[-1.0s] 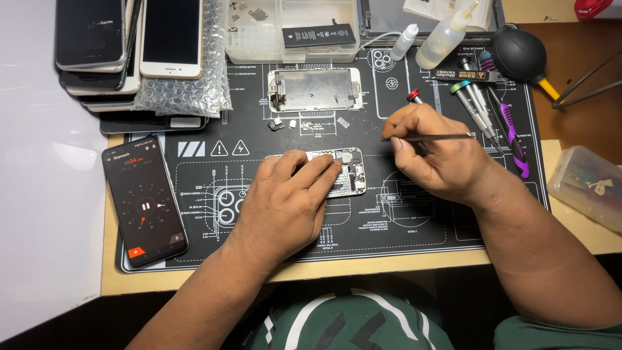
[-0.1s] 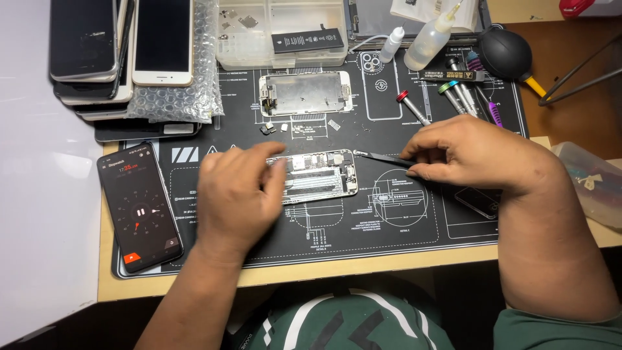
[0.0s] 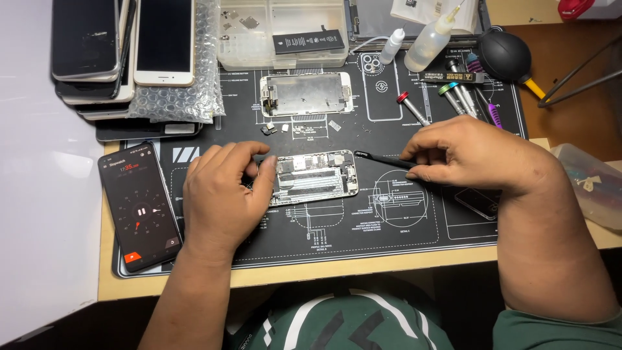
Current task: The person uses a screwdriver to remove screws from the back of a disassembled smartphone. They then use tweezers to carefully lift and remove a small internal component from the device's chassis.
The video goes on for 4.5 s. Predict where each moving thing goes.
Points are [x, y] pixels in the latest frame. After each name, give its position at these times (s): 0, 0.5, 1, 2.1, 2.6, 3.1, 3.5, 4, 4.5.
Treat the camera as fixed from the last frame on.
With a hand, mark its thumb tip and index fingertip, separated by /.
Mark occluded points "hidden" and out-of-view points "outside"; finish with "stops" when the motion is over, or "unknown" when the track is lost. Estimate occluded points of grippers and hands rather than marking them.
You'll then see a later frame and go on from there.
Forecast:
opened smartphone chassis: [309, 178] [308, 178] [307, 179] [312, 197] [313, 195] [310, 193] [308, 194] [311, 191] [313, 190]
black phone battery: [308, 42] [308, 42] [308, 42] [308, 42] [308, 42] [307, 28] [310, 166] [310, 200] [312, 199]
left hand: [274, 163]/[269, 154] [308, 212]/[280, 138] [307, 212]/[287, 142] [306, 219]/[295, 159] [306, 219]/[295, 150] [293, 219]/[291, 149] [246, 175]/[270, 155] [273, 189]/[290, 183] [298, 205]/[303, 192]
right hand: [411, 176]/[404, 164] [428, 123]/[437, 113] [413, 130]/[416, 116] [396, 139]/[396, 127] [345, 66]/[336, 35] [340, 28]/[334, 18] [349, 174]/[350, 165] [343, 216]/[335, 212] [336, 214]/[332, 205]

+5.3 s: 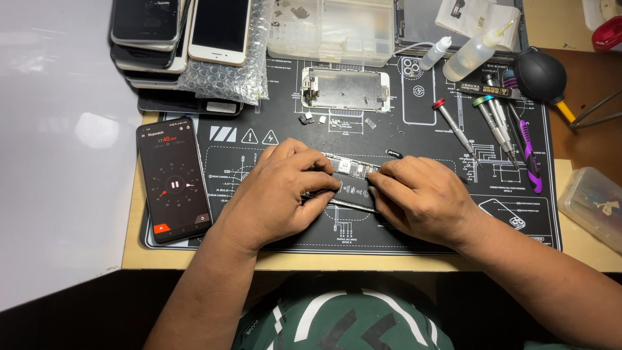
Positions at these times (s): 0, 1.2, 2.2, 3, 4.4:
black phone battery: [348, 191] [363, 195] stops
small metal bracket plate: [370, 122] [370, 122] [370, 122] [380, 137] hidden
left hand: [332, 194]/[338, 190] [356, 206]/[362, 195] [356, 206]/[360, 198] [355, 206]/[360, 196] [353, 182]/[363, 178]
right hand: [375, 187]/[372, 174] [391, 131]/[386, 116] [382, 99]/[378, 93] [383, 138]/[385, 142] [386, 192]/[372, 177]

